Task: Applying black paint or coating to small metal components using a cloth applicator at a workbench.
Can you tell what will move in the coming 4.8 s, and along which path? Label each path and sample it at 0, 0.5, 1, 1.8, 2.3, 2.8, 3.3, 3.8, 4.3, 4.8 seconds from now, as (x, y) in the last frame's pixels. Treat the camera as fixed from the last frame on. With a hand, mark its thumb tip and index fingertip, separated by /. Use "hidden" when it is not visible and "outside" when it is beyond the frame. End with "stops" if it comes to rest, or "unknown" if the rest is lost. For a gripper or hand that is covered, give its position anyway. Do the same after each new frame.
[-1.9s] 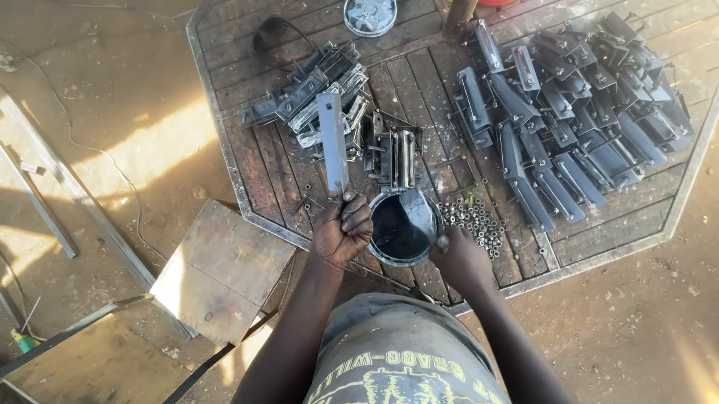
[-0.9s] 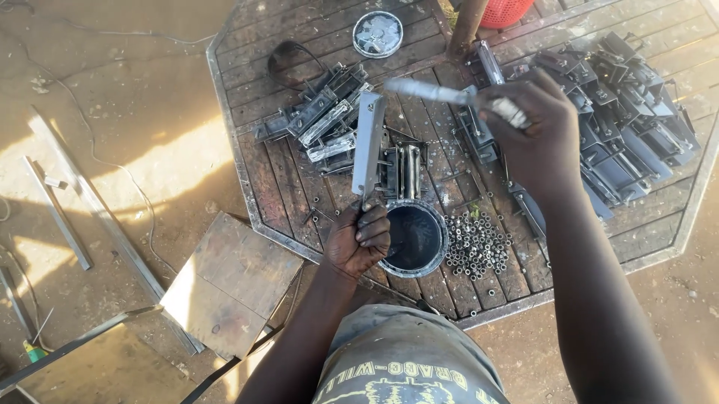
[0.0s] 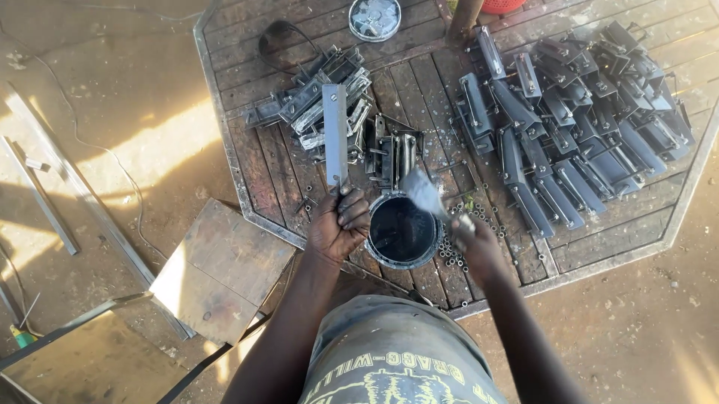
grey angle bracket with holes: (335, 135) (353, 150) (341, 147) (354, 138) (358, 118) (365, 117) (356, 123) (357, 123) (361, 124) (364, 130)
paint-covered putty knife: (427, 196) (416, 219) hidden hidden hidden hidden hidden hidden hidden hidden
stained cloth rag: (462, 226) (412, 250) stops
metal strip with two long bolts: (463, 180) (463, 180) (463, 180) (463, 180) (468, 159) (452, 137) (430, 132) (423, 132) (426, 131) (408, 132)
left hand: (342, 187)/(342, 193) (353, 200)/(350, 207) (341, 197)/(340, 206) (352, 186)/(350, 192) (359, 167)/(358, 174) (366, 165)/(364, 173) (360, 176)/(356, 182) (363, 176)/(359, 183) (366, 178)/(362, 184) (367, 181)/(366, 187)
right hand: (455, 228)/(450, 224) (474, 192)/(477, 201) (454, 191)/(470, 194) (464, 192)/(471, 194) (458, 188)/(462, 190) (454, 152)/(453, 148) (426, 153)/(422, 142) (420, 154)/(415, 143) (425, 156)/(421, 143) (411, 154)/(409, 143)

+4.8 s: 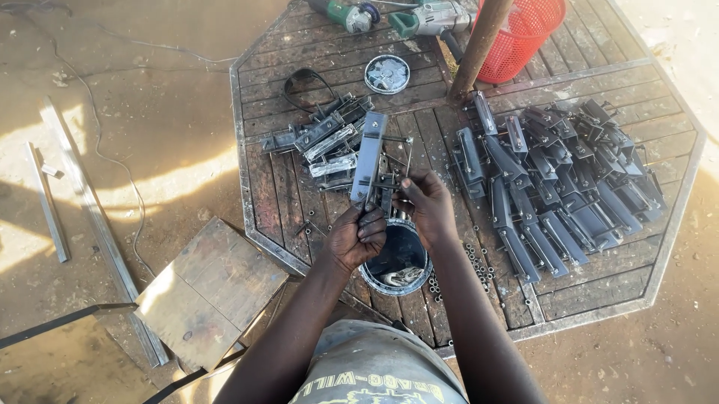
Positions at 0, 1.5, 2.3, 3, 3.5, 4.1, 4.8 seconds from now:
grey angle bracket with holes: (368, 158) (373, 216) (361, 158) (343, 176) (361, 188) (364, 191) (354, 184)
stained cloth rag: (402, 276) (402, 276) (402, 276) (402, 276) (395, 266) (387, 254) (374, 260)
metal strip with two long bolts: (407, 163) hidden hidden (345, 208) (346, 204) (346, 200) (338, 198)
left hand: (367, 203)/(365, 208) (361, 214)/(363, 225) (372, 165)/(377, 181) (350, 190)/(346, 208) (362, 197)/(352, 209) (363, 207)/(339, 212) (362, 202)/(331, 210)
right hand: (408, 182)/(407, 173) (385, 209)/(386, 204) (373, 179)/(374, 179) (389, 257)/(411, 250) (402, 267)/(408, 267) (395, 257)/(391, 243) (377, 270)/(379, 247)

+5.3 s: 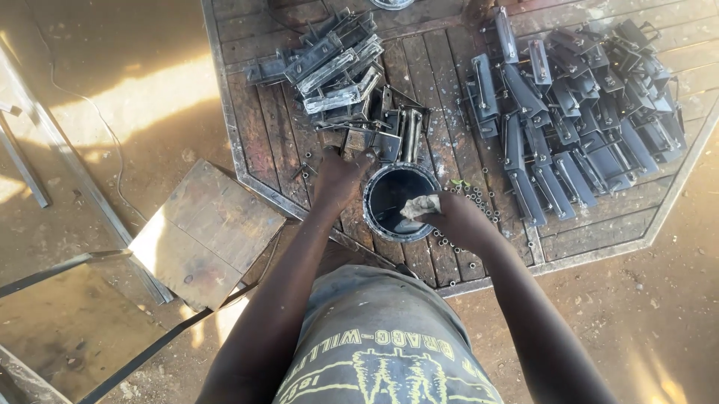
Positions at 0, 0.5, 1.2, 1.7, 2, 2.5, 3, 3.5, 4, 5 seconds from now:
grey angle bracket with holes: (372, 141) (372, 148) (366, 151) (371, 148) (373, 145) (372, 146) (372, 139) (369, 172) (395, 149) (426, 152)
paint-covered putty knife: hidden (428, 202) (459, 182) (442, 190) (431, 193) (430, 181) (419, 190) (428, 177) (443, 163) (460, 159)
stained cloth rag: (420, 206) (460, 173) (501, 178) (492, 186) (484, 188) (485, 184) (471, 191) (471, 202) (482, 200) (489, 186)
metal strip with two long bolts: (351, 154) (351, 158) (348, 169) (351, 165) (352, 163) (352, 164) (355, 161) hidden hidden hidden
left hand: (374, 147)/(333, 153) (377, 156)/(331, 155) (385, 192)/(332, 150) (384, 187)/(334, 146) (388, 185)/(336, 142) (388, 183)/(336, 144) (392, 178)/(340, 140) (370, 167)/(339, 138) (403, 153)/(363, 117) (399, 128)/(403, 137)
right hand: (427, 221)/(430, 209) (453, 185)/(462, 194) (501, 176)/(495, 190) (485, 186)/(479, 198) (475, 186)/(469, 197) (473, 179)/(470, 190) (459, 190)/(457, 198) (453, 197)/(453, 194) (462, 196)/(468, 185) (464, 190)/(476, 180)

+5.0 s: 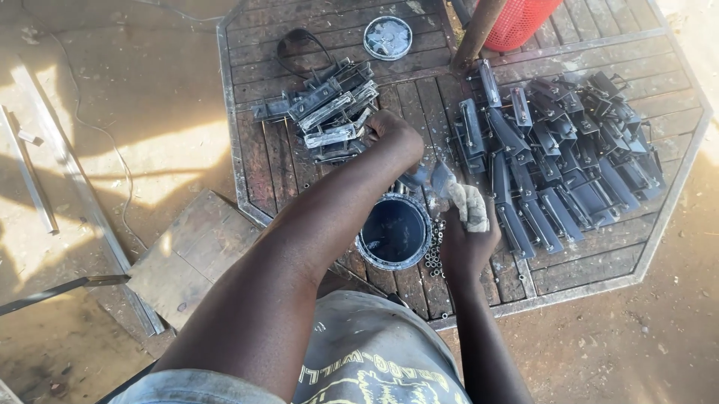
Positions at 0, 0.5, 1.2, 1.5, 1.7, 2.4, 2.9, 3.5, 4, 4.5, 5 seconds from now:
grey angle bracket with holes: (413, 176) (409, 178) (386, 130) (382, 126) (383, 131) (354, 154) (333, 170) (273, 190) (259, 180) (277, 172) (329, 183)
paint-covered putty knife: (443, 182) (436, 176) (439, 184) (434, 199) (429, 186) (414, 214) stops
stained cloth rag: (469, 205) (469, 195) (481, 206) (476, 213) (472, 206) (438, 246) stops
metal strip with two long bolts: hidden hidden (366, 145) (361, 143) (363, 146) (336, 168) (305, 188) (268, 213) (249, 202) (267, 195) (316, 204)
metal strip with two long bolts: (321, 223) (321, 223) (321, 223) (321, 223) (321, 223) (321, 223) (321, 223) (321, 223) (312, 192) (314, 134) (366, 150)
left hand: (389, 155)/(393, 163) (375, 159)/(387, 161) (394, 162)/(361, 117) (379, 162)/(354, 112) (386, 167)/(356, 117) (350, 182)/(325, 151) (338, 181)/(302, 161) (264, 186)/(293, 223) (238, 172)/(269, 208) (253, 170)/(288, 202) (306, 175)/(338, 214)
right hand: (447, 210)/(458, 200) (446, 202)/(454, 188) (477, 196)/(465, 203) (470, 210)/(463, 214) (467, 200)/(463, 204) (440, 240)/(436, 232) (470, 223)/(456, 227) (320, 193)/(324, 191) (321, 207)/(327, 197) (339, 165)/(336, 160) (386, 184)/(382, 177)

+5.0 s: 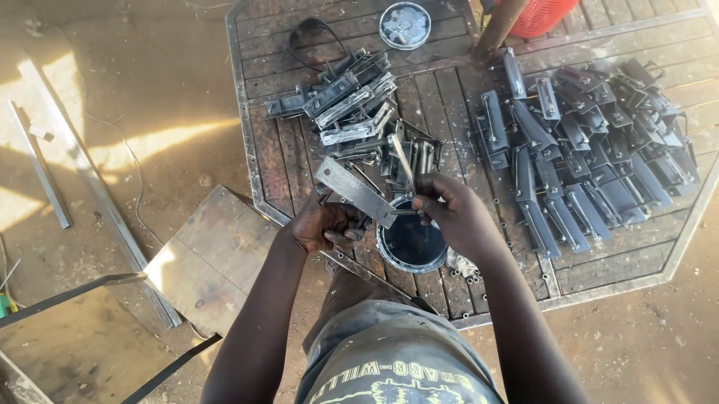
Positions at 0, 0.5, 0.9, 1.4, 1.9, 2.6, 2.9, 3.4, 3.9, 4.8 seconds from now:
grey angle bracket with holes: (355, 192) (350, 188) (358, 177) (363, 154) (361, 146) (367, 151) (376, 159) (384, 164) (382, 175) (377, 171)
paint-covered putty knife: (437, 214) (437, 214) (447, 203) (419, 150) (419, 177) (421, 171) (410, 129) (415, 128) (417, 154) (460, 131)
stained cloth rag: (461, 264) (461, 264) (484, 234) (471, 178) (468, 163) (473, 161) (481, 134) (485, 130) (493, 148) (526, 140)
metal strip with two long bolts: (343, 214) (344, 210) (350, 203) (355, 187) (353, 181) (357, 184) (364, 190) (370, 190) (365, 192) (349, 172)
metal strip with two long bolts: (403, 166) (489, 185) (496, 185) stops
left hand: (332, 185)/(365, 223) (347, 182)/(357, 222) (351, 178)/(361, 214) (356, 160)/(370, 199) (352, 151)/(367, 186) (355, 156)/(373, 191) (362, 161)/(380, 193) (370, 162)/(387, 193) (376, 169)/(377, 189) (375, 198)/(345, 159)
right hand: (420, 197)/(413, 188) (471, 212)/(489, 209) (478, 232)/(473, 228) (456, 184)/(462, 174) (457, 163)/(458, 158) (463, 158)/(464, 153) (472, 129)/(470, 118) (471, 127)/(472, 110) (482, 145)/(481, 137) (502, 135)/(504, 132)

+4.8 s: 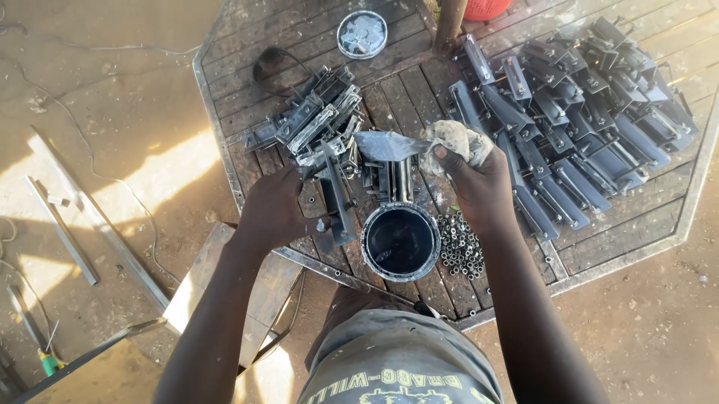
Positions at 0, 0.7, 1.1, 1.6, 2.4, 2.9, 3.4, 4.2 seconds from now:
grey angle bracket with holes: (336, 193) (326, 213) (339, 210) (342, 205) (342, 209) (343, 195) (371, 167) (347, 158)
paint-covered putty knife: (393, 146) (449, 199) (447, 206) (421, 215) stops
stained cloth rag: (455, 145) (453, 241) (458, 240) (446, 245) (444, 256) stops
metal strip with two long bolts: (308, 200) (305, 212) hidden hidden hidden hidden (358, 188) (339, 191)
metal strip with two long bolts: (482, 173) (482, 173) (482, 173) (482, 173) (482, 173) (482, 173) (485, 164) (421, 133)
left hand: (337, 220)/(304, 186) (328, 221)/(306, 218) (342, 217)/(311, 226) (343, 203)/(324, 231) (329, 232)/(326, 235) (336, 205)/(338, 225) (365, 163)/(368, 197) (320, 159)/(358, 194)
right hand: (431, 144)/(435, 139) (458, 251)/(450, 224) (449, 242)/(461, 227) (436, 249)/(442, 231) (455, 174)/(460, 172) (488, 176)/(492, 181) (480, 178)/(491, 177) (415, 145)/(399, 137)

